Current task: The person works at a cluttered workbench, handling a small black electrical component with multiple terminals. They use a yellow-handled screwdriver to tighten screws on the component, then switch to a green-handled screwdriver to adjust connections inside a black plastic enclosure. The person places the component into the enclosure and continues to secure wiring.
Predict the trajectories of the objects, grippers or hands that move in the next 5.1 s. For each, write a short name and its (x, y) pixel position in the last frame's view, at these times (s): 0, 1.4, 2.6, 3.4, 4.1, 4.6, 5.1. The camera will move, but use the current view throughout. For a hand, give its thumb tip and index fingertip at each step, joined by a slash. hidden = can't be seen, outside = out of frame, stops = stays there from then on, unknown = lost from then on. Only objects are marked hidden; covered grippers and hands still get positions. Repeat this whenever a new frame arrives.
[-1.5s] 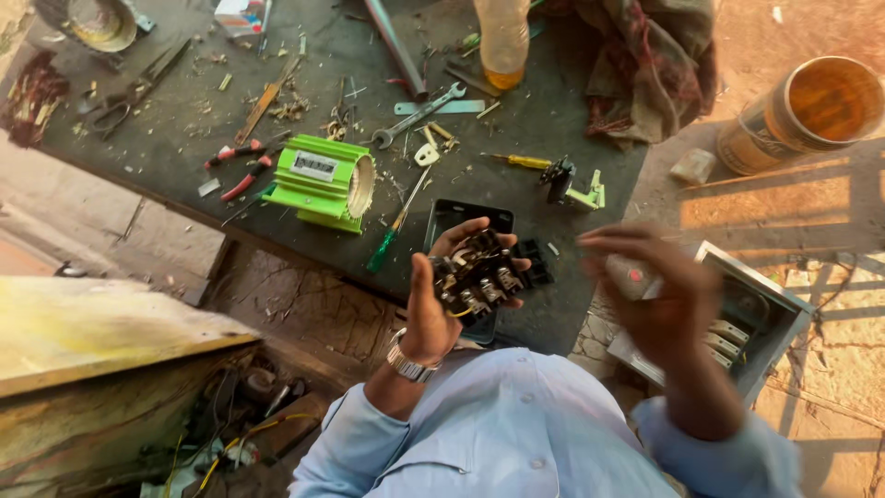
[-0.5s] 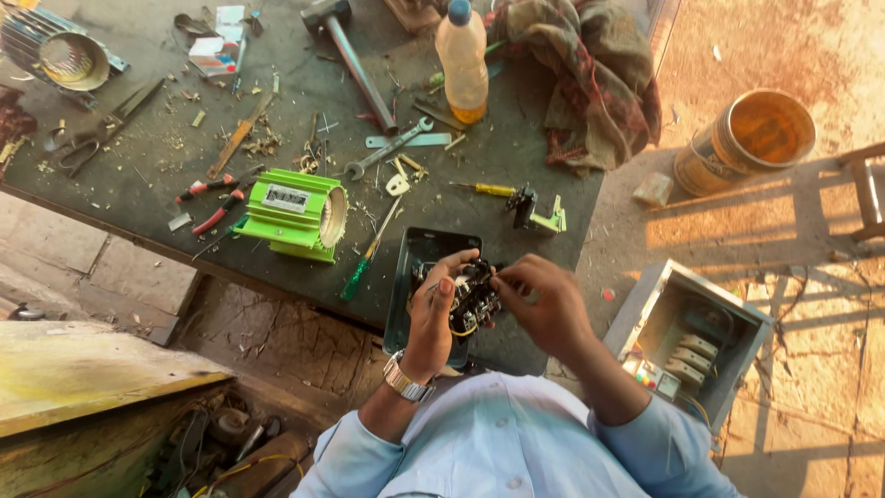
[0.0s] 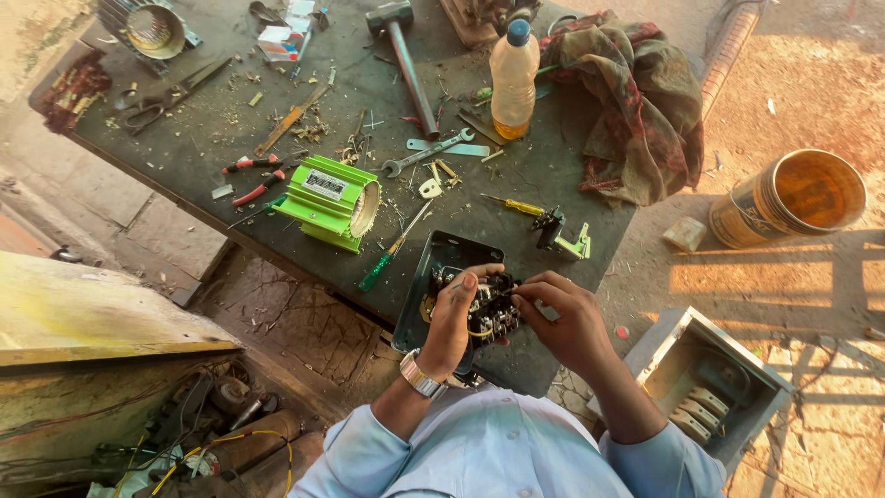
black electrical contactor with terminals: (489, 307) (480, 293) (479, 273) (483, 281) (476, 277) (479, 278) (483, 281)
left hand: (469, 276)/(502, 270) (450, 259)/(489, 255) (461, 256)/(490, 240) (462, 260)/(495, 250) stops
right hand: (518, 302)/(517, 291) (561, 268)/(568, 267) (464, 308)/(469, 304) (472, 313)/(475, 303) stops

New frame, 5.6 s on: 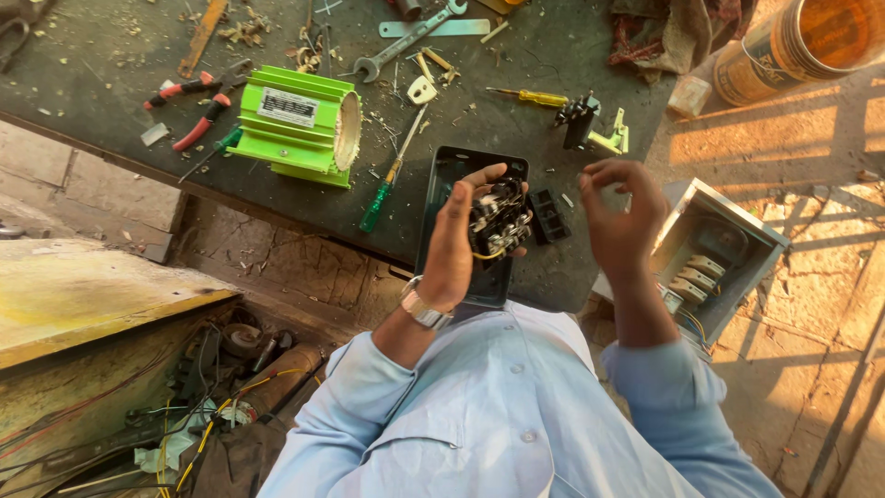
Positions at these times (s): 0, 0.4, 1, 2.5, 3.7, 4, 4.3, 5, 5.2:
left hand: (458, 187)/(503, 170) (450, 187)/(513, 181) (478, 209)/(513, 173) (473, 210)/(508, 177) (473, 213)/(501, 178) (469, 210)/(498, 180) (467, 203)/(498, 178) (471, 213)/(490, 186) (466, 213)/(493, 187)
right hand: (582, 182)/(590, 184) (563, 174)/(569, 170) (527, 244)/(535, 241) (526, 246)/(531, 239) (520, 246)/(526, 239) (520, 251)/(523, 239) (521, 249)/(521, 240) (563, 190)/(560, 180) (568, 195)/(565, 186)

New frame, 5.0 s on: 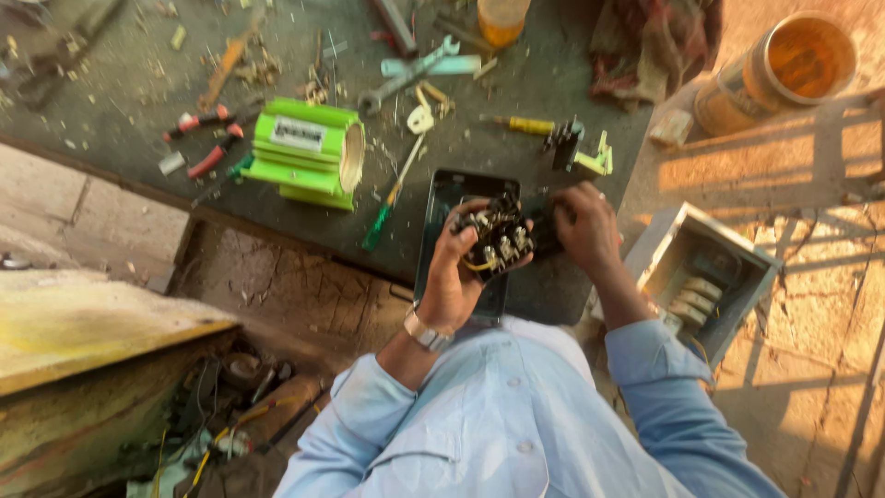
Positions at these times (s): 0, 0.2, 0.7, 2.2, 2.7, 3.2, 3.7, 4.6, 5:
black electrical contactor with terminals: (496, 237) (501, 239) (516, 245) (513, 256) stops
left hand: (470, 229)/(488, 204) (466, 229)/(491, 204) (480, 251)/(504, 211) (504, 283)/(514, 232) (498, 277)/(506, 230) (500, 279)/(500, 222) (503, 277)/(501, 219) stops
right hand: (559, 207)/(556, 198) (564, 212)/(561, 204) (555, 262)/(556, 248) (528, 277)/(532, 264) (515, 273)/(525, 265) (516, 272)/(521, 256) (520, 269)/(525, 255) (518, 269)/(525, 257) (519, 268)/(532, 265)

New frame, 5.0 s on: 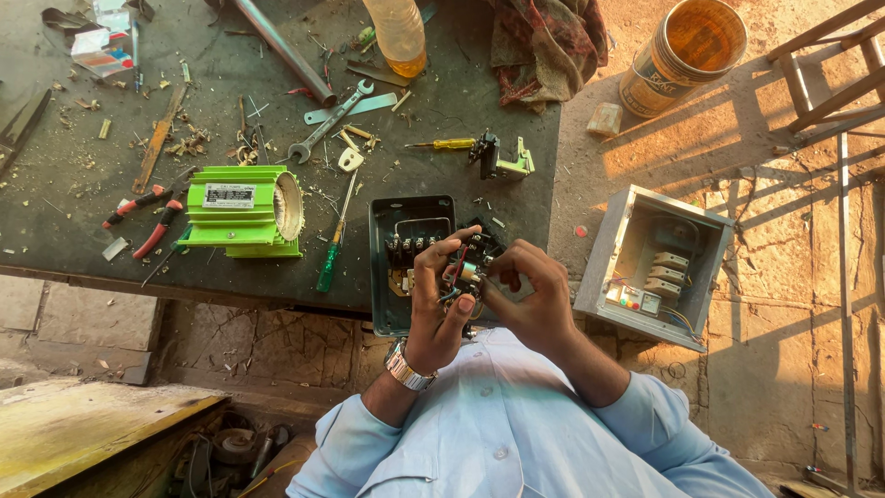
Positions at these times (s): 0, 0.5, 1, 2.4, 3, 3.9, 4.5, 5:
black electrical contactor with terminals: (469, 268) (407, 259) (431, 258) (449, 261) (470, 255) (493, 214) (481, 217) (446, 250)
small metal contact strip: (498, 223) (498, 223) (498, 223) hidden hidden hidden hidden (508, 206)
left hand: (468, 296)/(454, 242) (353, 270)/(384, 224) (379, 250)/(412, 222) (397, 255)/(430, 225) (487, 282)/(462, 237) (465, 230)/(474, 214) (470, 231)/(453, 207) (441, 275)/(416, 253)
right hand: (483, 283)/(494, 278) (511, 254)/(520, 231) (508, 248)/(516, 215) (467, 315)/(492, 221) (472, 307)/(504, 211) (522, 223)/(518, 198) (519, 218)/(507, 188) (508, 211)/(504, 200)

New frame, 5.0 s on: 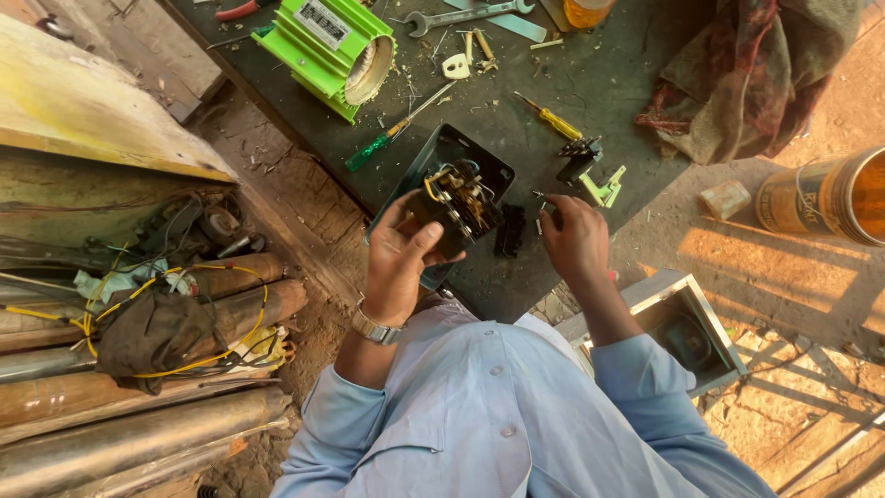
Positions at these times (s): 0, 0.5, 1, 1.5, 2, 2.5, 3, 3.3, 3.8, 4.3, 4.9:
black electrical contactor with terminals: (458, 206) (458, 220) (450, 234) (466, 233) (483, 231) (481, 232) (479, 232) (478, 226) (451, 217) (442, 219) (459, 231)
black plastic contactor cover: (510, 230) (510, 230) (510, 230) (510, 230) (510, 230) hidden hidden hidden (510, 220) (540, 215) (481, 230)
small metal contact strip: (548, 206) (547, 225) (539, 231) (531, 238) (525, 246) (506, 248) hidden hidden hidden hidden hidden
left hand: (436, 225)/(431, 190) (434, 233)/(436, 198) (425, 242)/(436, 206) (445, 240)/(455, 205) (458, 236)/(467, 204) (455, 232)/(467, 206) (454, 231)/(466, 206) (448, 226)/(460, 200) (424, 220)/(436, 195) (418, 222)/(430, 198) (440, 231)/(449, 205)
right hand: (545, 210)/(549, 198) (554, 219)/(558, 212) (553, 215)/(565, 218) (544, 234)/(545, 223) (534, 252)/(532, 240) (524, 253)/(512, 244) (524, 255)/(502, 238) (540, 237)/(521, 222) (506, 244)/(507, 191) (529, 217)/(528, 204) (496, 250)/(479, 232)

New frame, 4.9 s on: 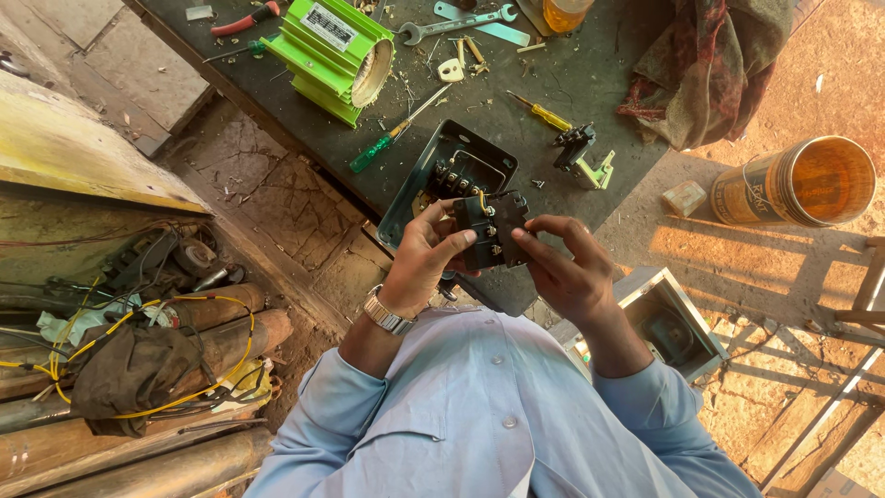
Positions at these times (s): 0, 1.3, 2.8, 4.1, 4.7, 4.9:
black electrical contactor with terminals: (489, 231) (498, 243) (494, 252) stops
black plastic contactor cover: (513, 228) (586, 227) (521, 251) stops
left hand: (470, 233)/(473, 208) (474, 247)/(480, 212) (480, 257)/(487, 219) (479, 255)/(488, 221) (483, 259)/(491, 223) (485, 260)/(492, 224)
right hand: (528, 247)/(516, 228) (563, 276)/(594, 192) (509, 298)/(511, 220) (502, 289)/(509, 220) (510, 254)/(510, 236) (510, 252)/(511, 237)

